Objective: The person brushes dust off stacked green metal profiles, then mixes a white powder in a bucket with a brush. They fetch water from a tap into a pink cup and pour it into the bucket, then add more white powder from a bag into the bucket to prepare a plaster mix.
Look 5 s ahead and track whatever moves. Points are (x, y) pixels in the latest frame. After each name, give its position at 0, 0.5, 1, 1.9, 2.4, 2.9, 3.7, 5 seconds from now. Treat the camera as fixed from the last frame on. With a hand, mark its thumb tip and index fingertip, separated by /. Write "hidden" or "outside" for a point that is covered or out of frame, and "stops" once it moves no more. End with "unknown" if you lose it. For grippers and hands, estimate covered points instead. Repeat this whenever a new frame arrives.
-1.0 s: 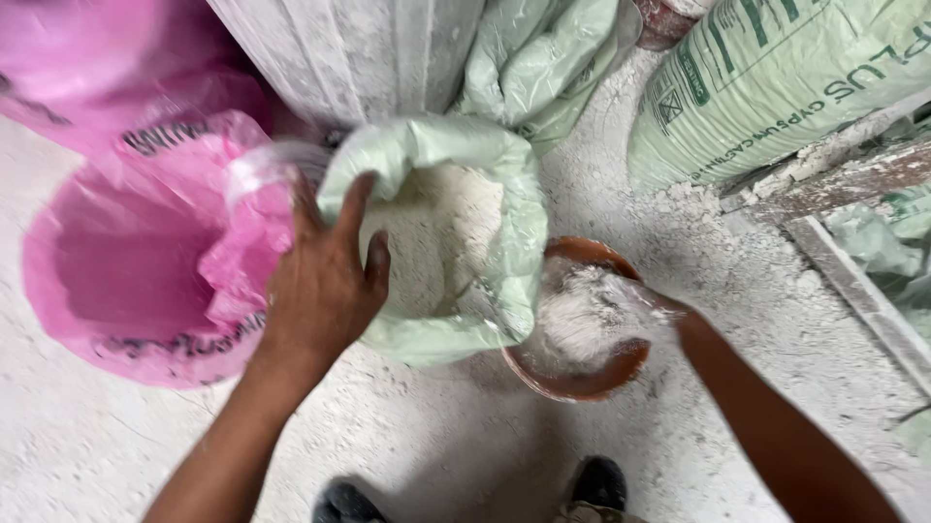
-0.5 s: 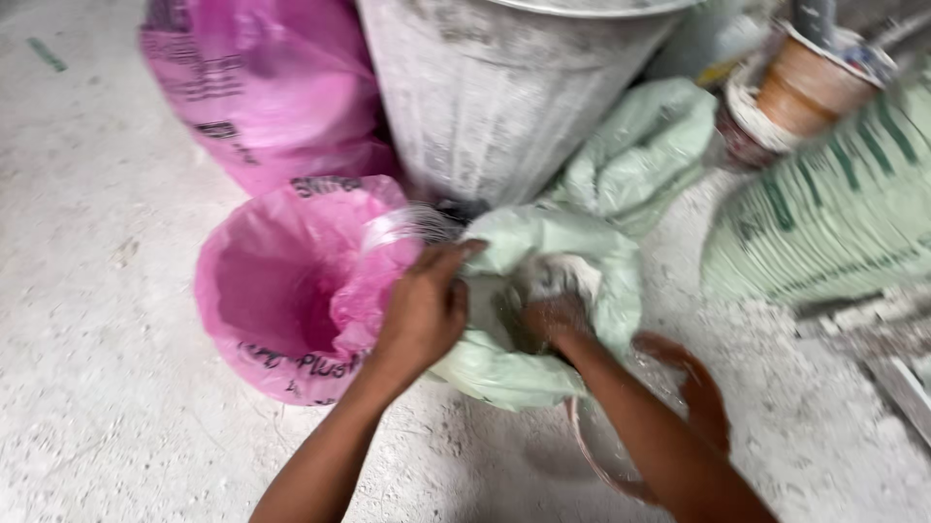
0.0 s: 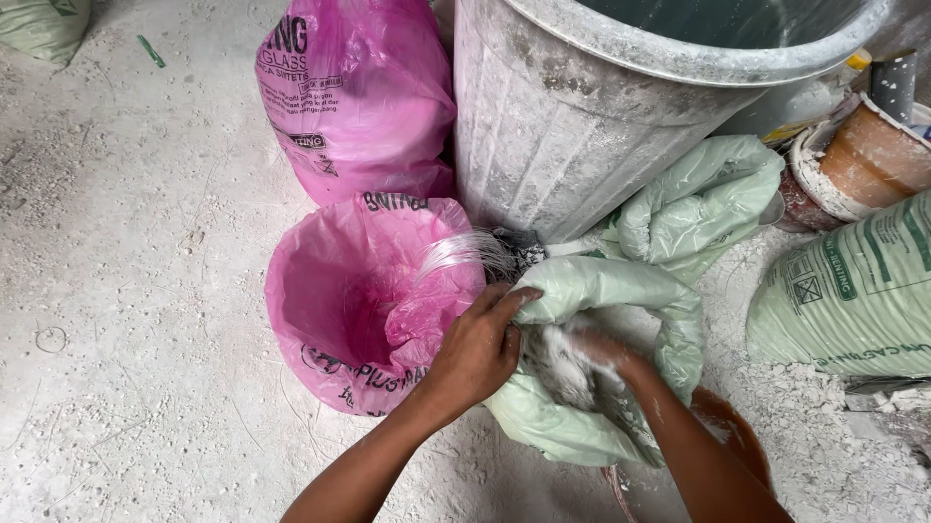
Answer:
open green sack of white powder: (596, 356) (603, 367) (592, 365) (579, 364) (581, 362) (602, 381) (578, 371) (601, 384)
left hand: (513, 331)/(540, 290) (544, 343)/(569, 296) (588, 354)/(578, 300) (569, 350)/(579, 300) (514, 344)/(553, 300) (539, 363)/(564, 310) (596, 378)/(584, 323) (557, 378)/(577, 335)
right hand: (551, 339)/(543, 336) (555, 381)/(543, 370) (577, 371)/(562, 341) (738, 417)/(717, 386) (538, 347)/(537, 328) (548, 399)/(535, 380) (704, 451)/(689, 431) (535, 405)/(530, 372)

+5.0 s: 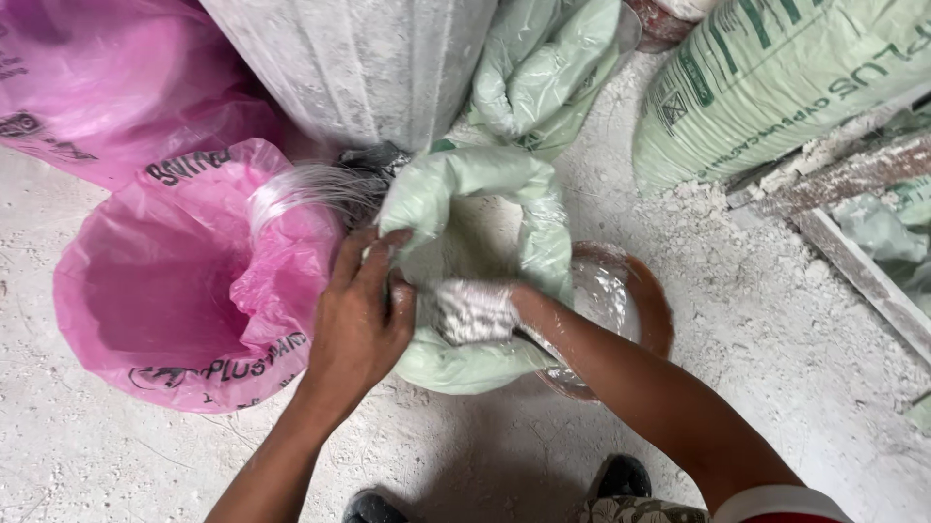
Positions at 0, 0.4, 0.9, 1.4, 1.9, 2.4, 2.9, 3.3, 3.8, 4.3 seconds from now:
open green sack of white powder: (473, 267) (494, 273) (459, 267) (462, 264) (455, 260) (444, 257) (427, 242) (420, 243) (433, 250) (433, 250)
orange-brown mixing bucket: (599, 320) (599, 320) (599, 320) (599, 320) (599, 320) (599, 320) (599, 320) (599, 320) (593, 326) (653, 421)
left hand: (400, 282)/(405, 230) (447, 334)/(447, 320) (500, 410)/(513, 385) (498, 410)/(514, 376) (472, 406)/(491, 379) (467, 375)/(494, 342) (476, 337)/(488, 300) (474, 330)/(469, 291) (526, 366)/(518, 374) (534, 453)/(527, 456)
right hand: (432, 310)/(425, 281) (571, 240)/(548, 235) (594, 287)/(601, 268) (450, 270)/(440, 245) (417, 277)/(412, 266) (573, 246)/(543, 260) (599, 313)/(610, 316) (580, 344)/(570, 331) (629, 288)/(640, 277) (695, 390)/(698, 386)

